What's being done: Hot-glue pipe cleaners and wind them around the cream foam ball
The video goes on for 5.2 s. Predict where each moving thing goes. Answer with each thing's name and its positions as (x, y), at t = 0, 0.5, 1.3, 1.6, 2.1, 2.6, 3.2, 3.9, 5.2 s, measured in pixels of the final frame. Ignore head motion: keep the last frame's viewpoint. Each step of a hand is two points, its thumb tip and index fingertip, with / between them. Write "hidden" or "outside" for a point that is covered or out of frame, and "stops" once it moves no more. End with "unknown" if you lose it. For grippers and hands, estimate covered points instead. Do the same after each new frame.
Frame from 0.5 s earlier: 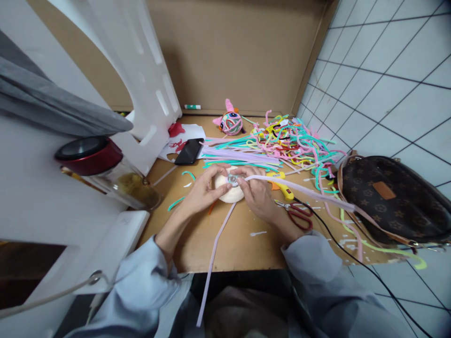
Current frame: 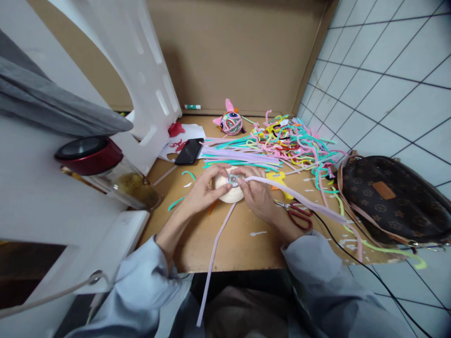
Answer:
lavender pipe cleaner: (290, 192) (282, 200) (293, 173) (292, 172) (282, 171) (285, 161) (281, 158) (284, 171) (248, 231)
left hand: (233, 186)/(227, 179) (232, 186)/(227, 179) (231, 184)/(226, 179) (236, 198)/(226, 178) (233, 194)/(224, 175) (233, 193)/(225, 175) (222, 175)/(224, 171) stops
right hand: (237, 178)/(228, 175) (237, 179)/(226, 168) (242, 177)/(243, 182) (242, 177)/(243, 183) (242, 175)/(245, 177) (241, 176)/(244, 177) (240, 177)/(241, 177) (237, 176)/(239, 178) (221, 186)/(225, 155)

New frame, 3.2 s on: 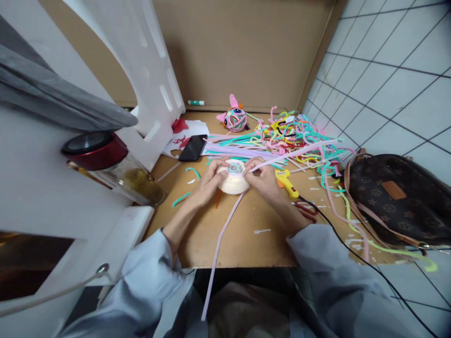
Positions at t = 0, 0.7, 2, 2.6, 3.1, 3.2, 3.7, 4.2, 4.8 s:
lavender pipe cleaner: (288, 156) (290, 169) (252, 228) (252, 228) (219, 218) (244, 206) (171, 187) (166, 161) (159, 145)
yellow hot glue gun: (284, 179) (284, 179) (284, 179) (284, 179) (284, 179) (284, 179) (284, 179) (278, 170) (270, 160)
left hand: (226, 173)/(228, 168) (227, 172)/(225, 168) (226, 171)/(227, 167) (227, 170)/(225, 170) (229, 185)/(227, 168) (235, 191)/(229, 168) (238, 188)/(223, 167) (237, 186)/(222, 165) (238, 191)/(228, 167)
right hand: (244, 174)/(246, 175) (242, 173)/(244, 175) (225, 183)/(230, 152) (227, 183)/(231, 153) (228, 187)/(232, 152) (228, 188)/(233, 152) (260, 163)/(263, 150) unknown

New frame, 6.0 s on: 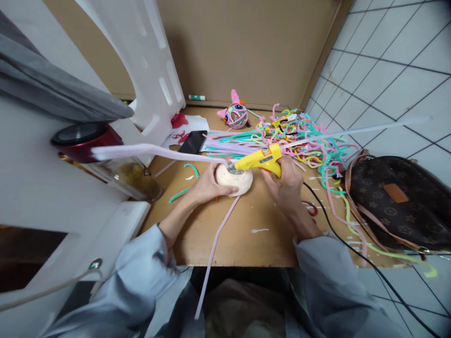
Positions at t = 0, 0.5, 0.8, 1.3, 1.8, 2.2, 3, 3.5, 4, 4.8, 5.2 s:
cream foam ball: (234, 178) (233, 178) (234, 178) (234, 179) (234, 179) (234, 177) (225, 179) (233, 177) stops
lavender pipe cleaner: (166, 153) (171, 154) (163, 162) (162, 157) (164, 159) (163, 162) (184, 169) (290, 157) (285, 171) (270, 194) (263, 204)
yellow hot glue gun: (265, 160) (266, 161) (264, 159) (266, 160) (266, 160) (277, 157) (287, 176) stops
left hand: (239, 190)/(231, 164) (238, 190)/(230, 164) (238, 191)/(231, 164) (238, 191)/(231, 164) (238, 192)/(230, 165) (238, 191)/(229, 165) (238, 190)/(231, 171) (237, 191)/(230, 165) (237, 192)/(230, 165) (237, 190)/(230, 165) (226, 168)/(229, 165)
right hand: (262, 167)/(268, 164) (263, 168)/(270, 165) (263, 168)/(269, 164) (264, 169)/(270, 166) (264, 169)/(271, 166) (272, 166)/(279, 166) (220, 169)/(214, 163) (245, 167)/(242, 170) (246, 171)/(244, 177) (243, 173)/(234, 177) (242, 173)/(233, 177)

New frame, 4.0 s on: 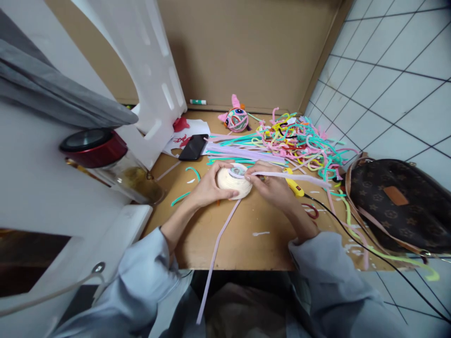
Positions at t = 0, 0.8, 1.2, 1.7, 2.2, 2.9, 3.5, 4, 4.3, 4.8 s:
lavender pipe cleaner: (285, 175) (271, 197) (264, 207) (263, 207) (262, 210) (260, 211) (262, 210) (264, 208) (264, 202) (263, 198)
left hand: (238, 195)/(231, 169) (238, 194)/(231, 168) (227, 172)/(230, 168) (229, 171)/(229, 170) (228, 174)/(227, 170) (226, 177)/(228, 170) (227, 178)/(228, 170) (231, 187)/(229, 170) (235, 186)/(229, 170) (237, 184)/(229, 170)
right hand: (247, 175)/(245, 180) (244, 176)/(235, 180) (243, 177)/(234, 180) (242, 178)/(234, 182) (240, 177)/(232, 183) (239, 179)/(231, 185) (240, 179)/(232, 185) (238, 180)/(233, 186) (241, 179)/(232, 181) (242, 180)/(233, 173)

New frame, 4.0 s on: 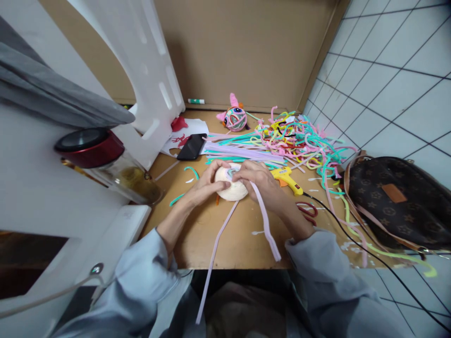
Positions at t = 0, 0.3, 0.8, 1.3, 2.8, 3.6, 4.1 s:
lavender pipe cleaner: (263, 207) (263, 201) (262, 197) (278, 191) (286, 201) (286, 187) (286, 184)
right hand: (236, 179)/(232, 185) (240, 178)/(231, 180) (241, 179)/(231, 172) (237, 180)/(233, 175) (247, 179)/(248, 176) (240, 180)/(240, 183) (240, 176)/(239, 182)

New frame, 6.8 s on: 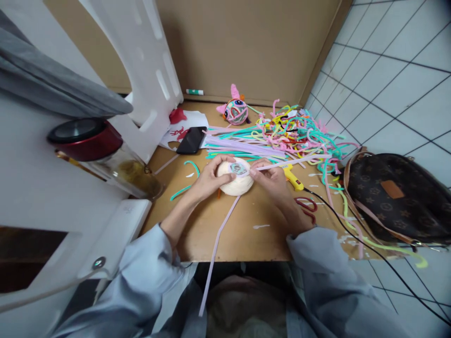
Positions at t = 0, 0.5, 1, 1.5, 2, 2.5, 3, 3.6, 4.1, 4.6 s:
lavender pipe cleaner: (289, 162) (286, 161) (285, 161) (285, 161) (284, 161) (285, 161) (285, 161) (285, 161) (281, 187) (285, 186)
right hand: (249, 170)/(251, 173) (248, 171)/(247, 167) (248, 172)/(246, 166) (249, 172)/(246, 167) (248, 171)/(246, 167) (248, 171)/(247, 166) (248, 171)/(246, 167) (248, 171)/(247, 167) (240, 178)/(238, 163) (238, 181)/(239, 163)

